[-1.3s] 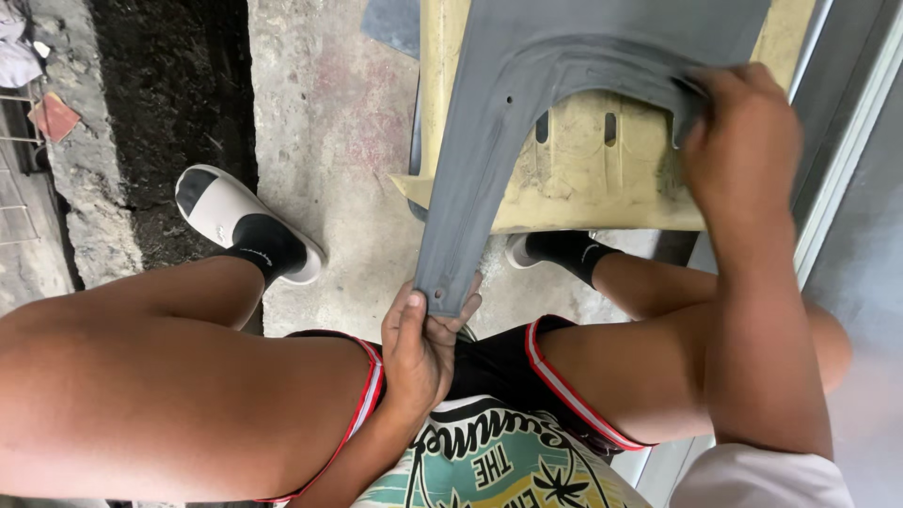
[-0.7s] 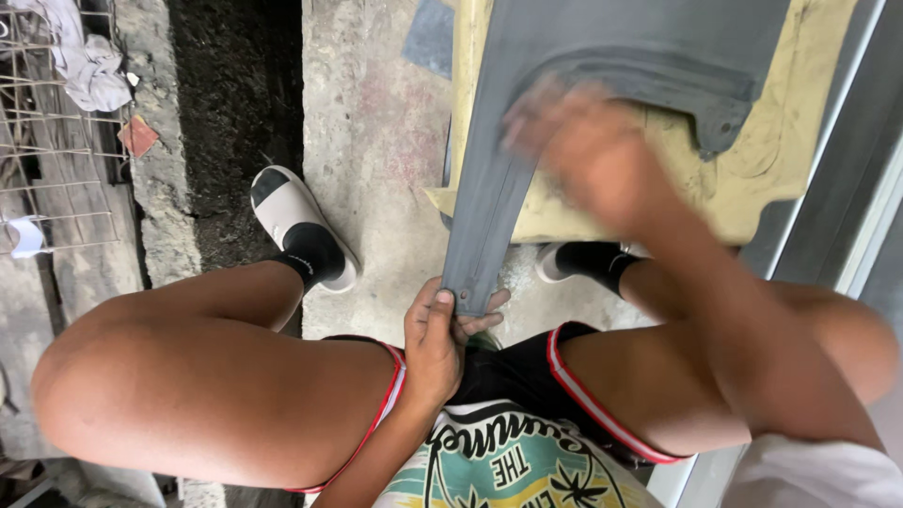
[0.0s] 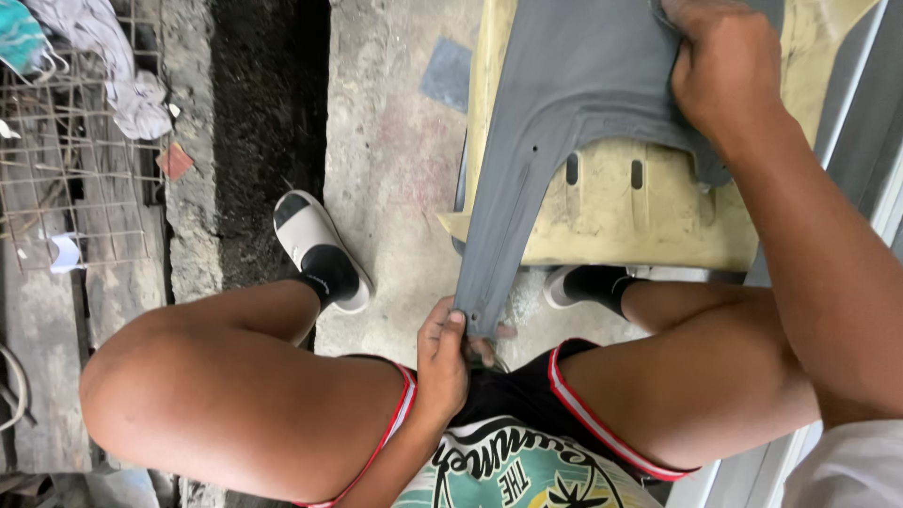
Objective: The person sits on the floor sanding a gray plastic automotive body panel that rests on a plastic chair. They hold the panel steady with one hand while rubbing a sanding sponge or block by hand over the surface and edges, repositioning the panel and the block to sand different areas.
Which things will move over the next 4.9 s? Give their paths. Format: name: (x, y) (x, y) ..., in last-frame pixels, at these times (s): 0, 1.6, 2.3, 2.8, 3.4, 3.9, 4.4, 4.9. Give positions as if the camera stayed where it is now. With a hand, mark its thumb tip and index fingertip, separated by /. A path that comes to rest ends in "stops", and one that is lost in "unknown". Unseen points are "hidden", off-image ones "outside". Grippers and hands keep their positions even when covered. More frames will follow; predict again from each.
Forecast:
gray plastic body panel: (586, 78) (575, 80) (592, 56) (577, 53) (628, 36) (675, 34) (622, 35) (594, 62)
gray and yellow sanding pad: (663, 17) hidden (735, 1) hidden hidden hidden hidden outside
left hand: (456, 307)/(481, 300) (456, 303)/(476, 298) (445, 275)/(464, 271) (459, 271)/(469, 266) (497, 275)/(512, 268) (511, 298)/(518, 304) (495, 296)/(500, 305) (483, 293)/(492, 296)
right hand: (685, 50)/(650, 5) (627, 119)/(602, 76) (713, 36)/outside unknown

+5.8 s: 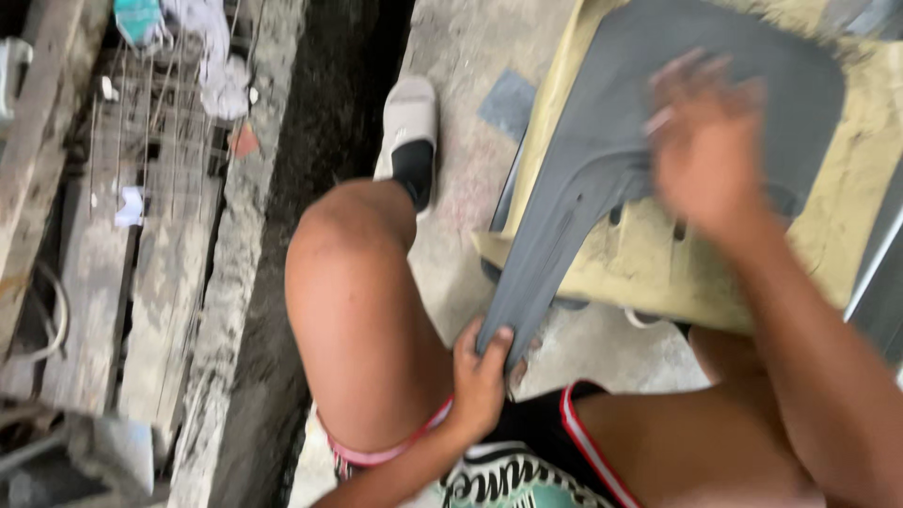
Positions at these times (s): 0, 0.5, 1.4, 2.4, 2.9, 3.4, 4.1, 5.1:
gray plastic body panel: (628, 127) (642, 145) (648, 147) (634, 152) (620, 157) (617, 146) (665, 145) (651, 142)
gray and yellow sanding pad: hidden hidden (526, 223) hidden hidden hidden hidden (660, 108)
left hand: (505, 325)/(515, 329) (500, 337)/(513, 335) (509, 343)/(519, 348) (497, 347)/(507, 348) (490, 348)/(498, 345) (488, 344)/(496, 340) (483, 340)/(490, 342) (518, 329)/(521, 335)
right hand: (669, 131)/(659, 91) (737, 82)/(746, 37) (560, 254)/(534, 219) (747, 182)/(745, 139) (783, 164)/(778, 138) unknown

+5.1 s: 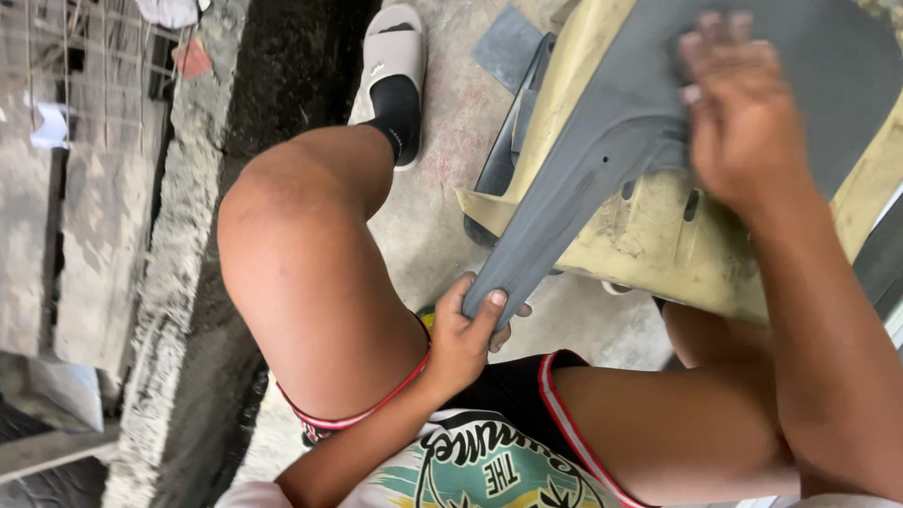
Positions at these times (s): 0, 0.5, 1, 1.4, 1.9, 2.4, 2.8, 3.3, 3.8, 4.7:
gray plastic body panel: (663, 99) (683, 77) (673, 106) (657, 117) (640, 125) (639, 117) (636, 125) (632, 129) (630, 126) (642, 114)
gray and yellow sanding pad: (683, 59) (623, 116) (558, 237) (546, 264) (623, 183) (652, 157) (542, 288) (547, 288) (560, 256) (647, 160)
left hand: (499, 291)/(501, 296) (503, 293)/(505, 293) (485, 295)/(498, 297) (457, 290)/(488, 307) (456, 294)/(484, 311) (458, 296)/(486, 316) (457, 294)/(485, 315) (465, 289)/(496, 278) (477, 280)/(508, 265) (469, 285)/(498, 284)
right hand: (671, 114)/(652, 61) (634, 173)/(608, 136) (587, 261)/(555, 245) (556, 306)/(532, 278) (608, 230)/(597, 195) (656, 195)/(634, 179) (548, 309)/(520, 296) (548, 319)/(525, 301) (566, 291)/(543, 276) (642, 208)/(618, 188)

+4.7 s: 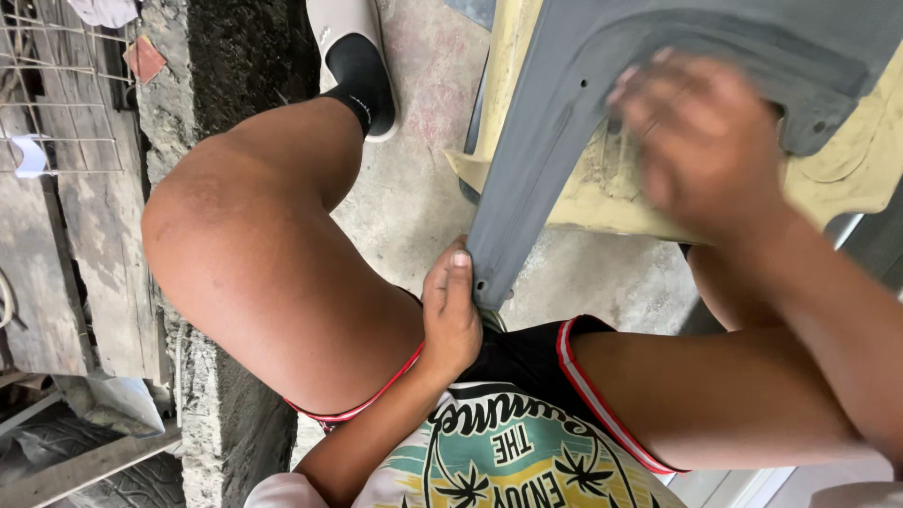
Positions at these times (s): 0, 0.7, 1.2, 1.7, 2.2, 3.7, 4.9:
gray plastic body panel: (628, 21) outside outside outside outside (666, 36) (687, 25)
gray and yellow sanding pad: (635, 78) (645, 68) (665, 18) (636, 42) (635, 53) (661, 105) (861, 5)
left hand: (457, 254)/(491, 248) (456, 252)/(489, 235) (460, 252)/(495, 246) (462, 251)/(498, 258) (462, 251)/(500, 251) (535, 302)/(541, 300) (530, 287)/(536, 290)
right hand: (636, 138)/(604, 118) (647, 140)/(622, 116) (729, 14)/(685, 17) (696, 70)/(633, 64) (679, 73)/(635, 65) (686, 177)/(697, 98) (815, 65)/outside

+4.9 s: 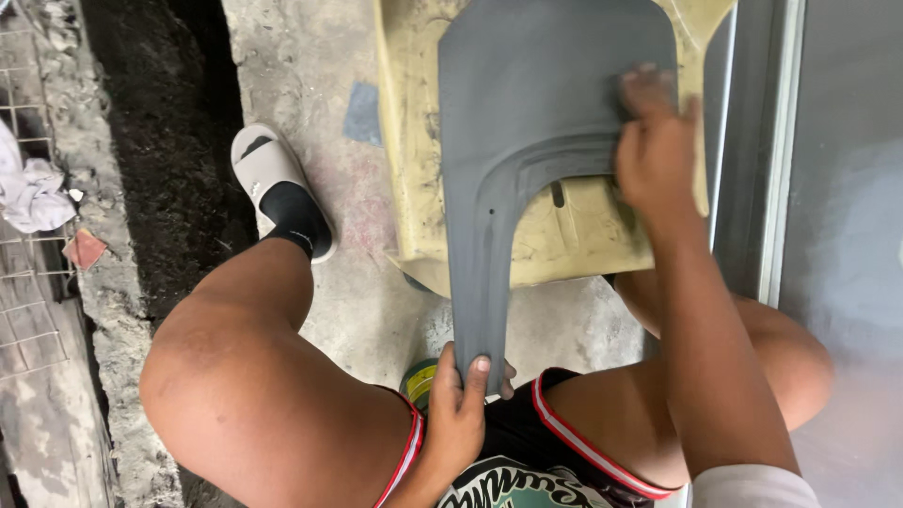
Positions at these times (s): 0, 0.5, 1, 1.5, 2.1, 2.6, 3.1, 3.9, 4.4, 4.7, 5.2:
gray plastic body panel: (529, 127) (514, 122) (514, 122) (510, 97) (513, 86) (516, 95) (507, 114) (506, 109) (513, 109) stops
gray and yellow sanding pad: (635, 92) (548, 152) (468, 208) hidden hidden hidden (558, 8) outside (582, 16) (596, 45) (612, 40)
left hand: (483, 357)/(491, 357) (484, 351)/(490, 347) (481, 349)/(489, 346) (474, 354)/(482, 345) (464, 352)/(470, 341) (473, 343)/(481, 334) (481, 339)/(488, 328) stops
right hand: (626, 133)/(599, 81) (497, 262)/(455, 251) (498, 222)/(472, 186) (479, 199)/(466, 126) (427, 133)/(419, 64) (459, 197)/(441, 139) (564, 41)/outside (515, 24)/outside outside (628, 14)/outside (594, 83)/(599, 18)

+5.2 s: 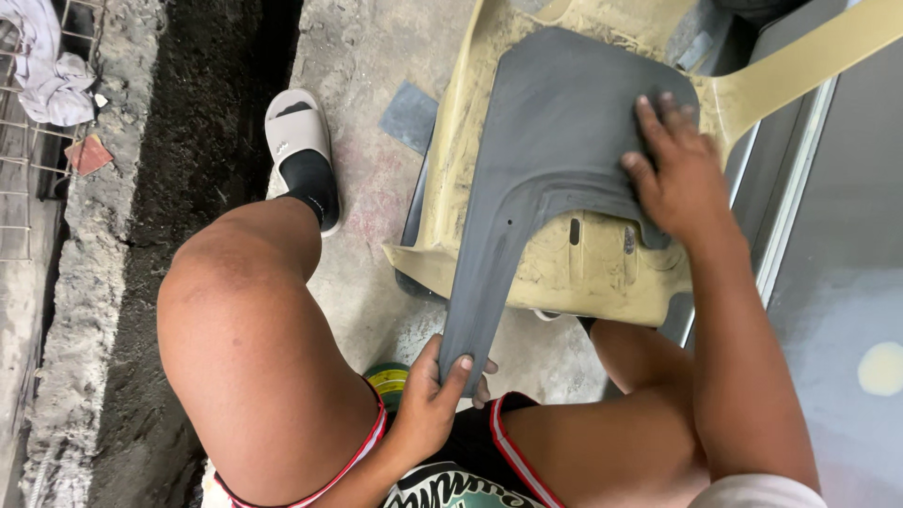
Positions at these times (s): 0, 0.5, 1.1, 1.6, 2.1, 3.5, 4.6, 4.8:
gray plastic body panel: (557, 155) (553, 148) (545, 149) (542, 153) (543, 147) (546, 156) (535, 163) (560, 159)
gray and yellow sanding pad: (652, 124) (490, 153) (621, 91) (589, 75) (635, 70) (670, 97) (570, 97) (480, 207)
right hand: (627, 155)/(646, 103) (461, 272)/(476, 169) (638, 80)/(663, 69) (593, 102)/(602, 65) (662, 78)/(664, 72) (587, 116)/(648, 73) (526, 186)/(549, 101) (497, 284)/(475, 205)

